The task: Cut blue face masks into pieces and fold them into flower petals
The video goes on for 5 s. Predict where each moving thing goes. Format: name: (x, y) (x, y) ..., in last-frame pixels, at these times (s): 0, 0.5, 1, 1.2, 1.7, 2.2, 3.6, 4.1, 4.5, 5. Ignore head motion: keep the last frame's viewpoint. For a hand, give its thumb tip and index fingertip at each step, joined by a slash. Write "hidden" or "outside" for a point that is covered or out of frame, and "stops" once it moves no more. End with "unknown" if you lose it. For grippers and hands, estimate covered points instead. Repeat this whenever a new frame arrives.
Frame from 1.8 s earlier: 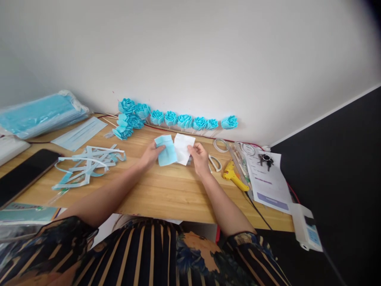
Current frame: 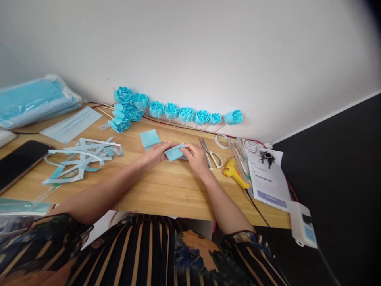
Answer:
left hand: (174, 142)/(181, 146) (177, 149)/(181, 151) (179, 152)/(182, 155) (178, 152)/(178, 157) (179, 154)/(177, 159) (178, 151)/(174, 152) stops
right hand: (181, 148)/(179, 150) (180, 148)/(180, 150) (182, 147)/(179, 148) (184, 146)/(182, 147) (185, 145)/(182, 146) (176, 151)/(176, 147) (179, 149)/(177, 149) (188, 144)/(185, 145) stops

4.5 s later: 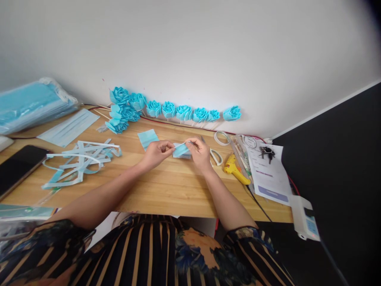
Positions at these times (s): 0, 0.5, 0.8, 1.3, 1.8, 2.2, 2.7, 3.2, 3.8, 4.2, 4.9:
blue and white mask piece: (181, 149) (181, 149) (178, 153) (181, 146) (176, 143) (173, 144) (174, 144) (175, 145) (177, 150) (183, 147) (183, 147)
left hand: (176, 149)/(174, 152) (176, 149)/(174, 153) (177, 149)/(176, 150) (175, 147)/(175, 148) (173, 141)/(170, 143) (175, 144)/(174, 144) (176, 145)/(175, 146) (176, 145)/(174, 148) (178, 151)/(175, 157) (176, 148)/(174, 154) (177, 149)/(175, 154)
right hand: (187, 143)/(184, 143) (186, 142)/(184, 143) (181, 146)/(179, 147) (177, 150)/(178, 138) (180, 149)/(178, 138) (180, 149)/(179, 136) (177, 148)/(178, 148) (178, 147)/(181, 151) (178, 148)/(178, 149) (191, 140)/(189, 142) (191, 139)/(190, 141)

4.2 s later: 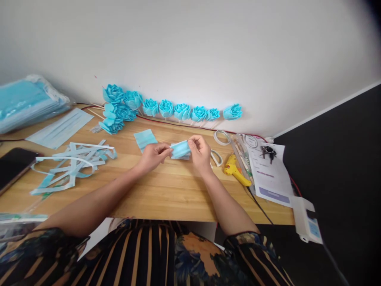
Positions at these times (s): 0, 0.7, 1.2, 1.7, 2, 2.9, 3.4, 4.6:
blue and white mask piece: (180, 149) (180, 149) (180, 150) (178, 153) (173, 159) (172, 148) (171, 146) (174, 151)
left hand: (173, 149)/(171, 156) (174, 150)/(172, 156) (173, 150)/(169, 158) (173, 149)/(174, 151) (174, 153)/(174, 153) (171, 145)/(165, 146) (169, 145)/(165, 146) (174, 154)/(173, 153)
right hand: (189, 140)/(187, 142) (189, 140)/(188, 141) (188, 141)/(187, 143) (184, 143)/(183, 145) (175, 150)/(174, 152) (176, 151)/(177, 152) (172, 153)/(175, 156) (169, 153)/(173, 151)

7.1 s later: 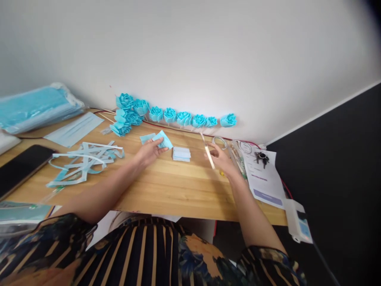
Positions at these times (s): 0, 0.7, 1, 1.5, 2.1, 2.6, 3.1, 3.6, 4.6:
white-handled scissors: (208, 153) (187, 158) (186, 159) (184, 159) stops
right hand: (203, 154)/(205, 145) (194, 157)/(180, 160) (192, 159)/(178, 161) (189, 159)/(179, 164) (189, 157)/(177, 159) (190, 155)/(175, 157) (184, 155)/(175, 159) stops

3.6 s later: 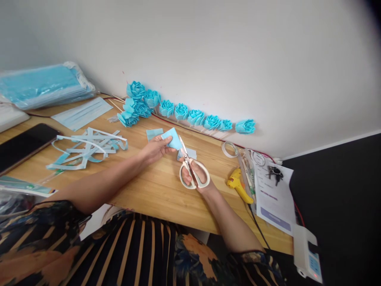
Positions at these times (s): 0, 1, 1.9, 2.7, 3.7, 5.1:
blue and white mask piece: (172, 139) (171, 140) (174, 143) (172, 143) (175, 147) (177, 151)
left hand: (173, 138)/(174, 138) (176, 139)/(174, 140) (178, 143)/(178, 142) (177, 141)/(177, 143) (180, 145)/(181, 147) (183, 150)/(183, 152)
right hand: (188, 158)/(178, 160) (189, 160)/(179, 161) (188, 158)/(181, 151) unknown

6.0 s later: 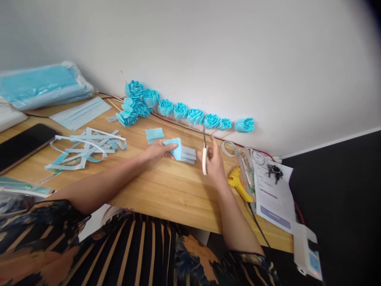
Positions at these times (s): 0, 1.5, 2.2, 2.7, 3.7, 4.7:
white-handled scissors: (205, 151) (217, 155) stops
blue and white mask piece: (174, 148) (191, 152) (182, 154) (187, 156) (188, 151) (183, 153)
small white-backed mask piece: hidden (178, 151) (165, 143) stops
left hand: (180, 145)/(179, 147) (181, 147)/(171, 154) (184, 153)/(188, 151) (183, 156)/(186, 145) (180, 161)/(180, 164) (179, 154)/(175, 159)
right hand: (200, 152)/(208, 138) (192, 155)/(190, 155) (184, 163)/(182, 156) (197, 154)/(202, 146) (194, 154)/(195, 145) (188, 155)/(181, 151)

